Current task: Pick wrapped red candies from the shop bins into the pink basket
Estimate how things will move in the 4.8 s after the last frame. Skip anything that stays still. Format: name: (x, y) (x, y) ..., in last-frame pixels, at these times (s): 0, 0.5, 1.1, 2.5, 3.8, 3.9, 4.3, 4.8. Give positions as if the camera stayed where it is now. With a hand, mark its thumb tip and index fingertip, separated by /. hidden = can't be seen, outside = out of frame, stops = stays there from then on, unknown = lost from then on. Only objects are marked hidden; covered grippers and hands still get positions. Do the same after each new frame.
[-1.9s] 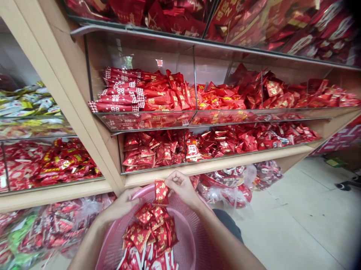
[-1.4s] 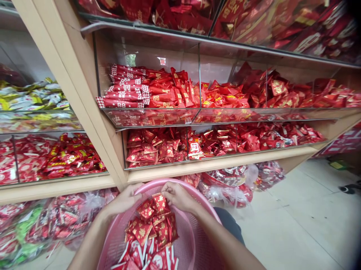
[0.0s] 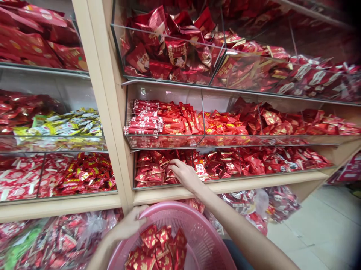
pink plastic basket: (169, 251) (168, 257) (167, 262) outside outside outside stops
red and gold candy packet: hidden (164, 198) (161, 209) (177, 221) (180, 241) (180, 242) hidden hidden
left hand: (152, 219)/(157, 212) (156, 219)/(160, 203) (157, 220)/(150, 228) (156, 216)/(156, 223) (156, 216)/(157, 221) stops
right hand: (173, 171)/(167, 169) (172, 190)/(173, 197) (168, 208)/(172, 215) (176, 223)/(175, 213) unknown

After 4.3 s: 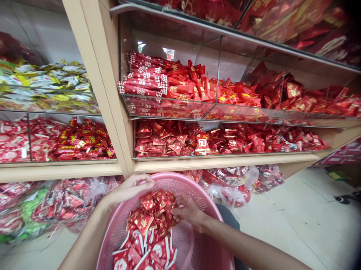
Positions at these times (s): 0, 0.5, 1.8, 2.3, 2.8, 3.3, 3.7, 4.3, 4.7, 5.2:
pink plastic basket: (165, 234) (165, 234) (168, 211) (169, 219) (168, 225) (168, 225) (167, 219) stops
red and gold candy packet: hidden hidden hidden (177, 162) (169, 185) (159, 207) (155, 205) stops
right hand: (169, 211)/(172, 197) (174, 203)/(173, 198) (181, 133)/(179, 135) (182, 151)/(183, 155) (169, 173)/(172, 177) (159, 195)/(161, 199) (160, 187)/(157, 187) (170, 148)/(166, 143) (154, 144)/(155, 139) (178, 131)/(175, 136)

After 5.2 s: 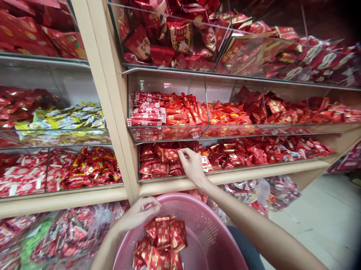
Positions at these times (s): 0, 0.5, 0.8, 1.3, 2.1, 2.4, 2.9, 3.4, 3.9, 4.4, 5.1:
pink plastic basket: (178, 247) (177, 255) (177, 258) (178, 260) (179, 257) (179, 253) (179, 245) (180, 244) (178, 243) (180, 246) (178, 242)
red and gold candy packet: (171, 155) (165, 216) (165, 219) (172, 212) hidden hidden hidden hidden hidden hidden hidden
red and gold candy packet: hidden hidden hidden hidden hidden hidden hidden hidden (169, 160) (174, 189) (170, 210)
left hand: (162, 207)/(163, 209) (161, 207)/(158, 218) (162, 208)/(155, 223) (161, 205)/(162, 215) (161, 202)/(165, 204) (162, 201)/(165, 205) (162, 202)/(165, 206) (162, 202)/(165, 206) (161, 202)/(165, 206) (161, 195)/(166, 210) (162, 219)/(163, 208)
right hand: (180, 152)/(177, 156) (175, 210)/(175, 217) (176, 209)/(178, 219) (183, 206)/(184, 215) (156, 241)/(162, 249) (162, 226)/(171, 236) (173, 171)/(166, 164) (169, 167)/(167, 168) (176, 162)/(177, 166) (183, 192)/(184, 197) (178, 210)/(173, 209)

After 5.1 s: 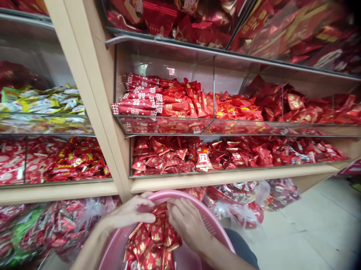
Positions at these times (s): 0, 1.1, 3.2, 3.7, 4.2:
pink plastic basket: (168, 245) (215, 252) (184, 267) (181, 264) outside
left hand: (153, 220)/(156, 206) (197, 193)/(199, 199) (168, 212)/(171, 214) (167, 214)/(166, 218) (171, 207)/(173, 213)
right hand: (171, 211)/(166, 209) (203, 229)/(201, 221) (193, 193)/(185, 181) (157, 164)/(155, 165) (182, 206)/(183, 214)

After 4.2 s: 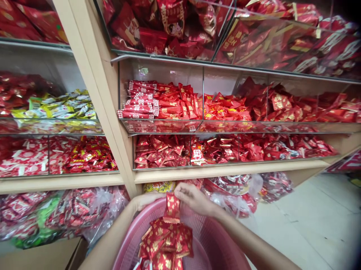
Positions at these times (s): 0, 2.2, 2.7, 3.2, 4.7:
pink plastic basket: (178, 248) hidden hidden (181, 230) (175, 238)
red and gold candy packet: hidden hidden (177, 155) (180, 163) (175, 194)
right hand: (176, 193)/(177, 199) (178, 146)/(177, 147) (182, 161)/(182, 166) (187, 172)/(185, 172) (185, 186)/(186, 194)

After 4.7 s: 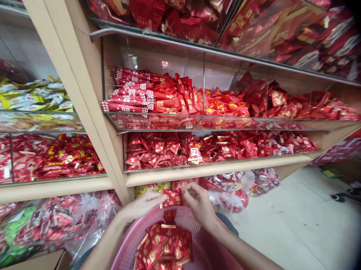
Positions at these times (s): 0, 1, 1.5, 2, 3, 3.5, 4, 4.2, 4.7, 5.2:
pink plastic basket: (174, 249) (174, 253) (177, 247) (175, 244) (177, 238) (173, 245) (173, 256) (175, 255) (177, 245) (177, 240)
red and gold candy packet: (171, 198) (176, 228) hidden hidden hidden hidden hidden hidden hidden hidden
red and gold candy packet: hidden hidden hidden hidden (160, 146) (164, 185) (178, 209) (186, 233) (180, 230) hidden
left hand: (167, 196)/(160, 210) (166, 200)/(172, 205) (166, 200)/(172, 201) (165, 199)/(172, 200) (164, 193)/(171, 199) (158, 182)/(164, 190) (168, 199)/(170, 208) (167, 196)/(171, 197) (169, 203)/(172, 200) (169, 202)/(172, 201)
right hand: (183, 188)/(184, 196) (178, 232)/(176, 224) (166, 238)/(165, 222) unknown

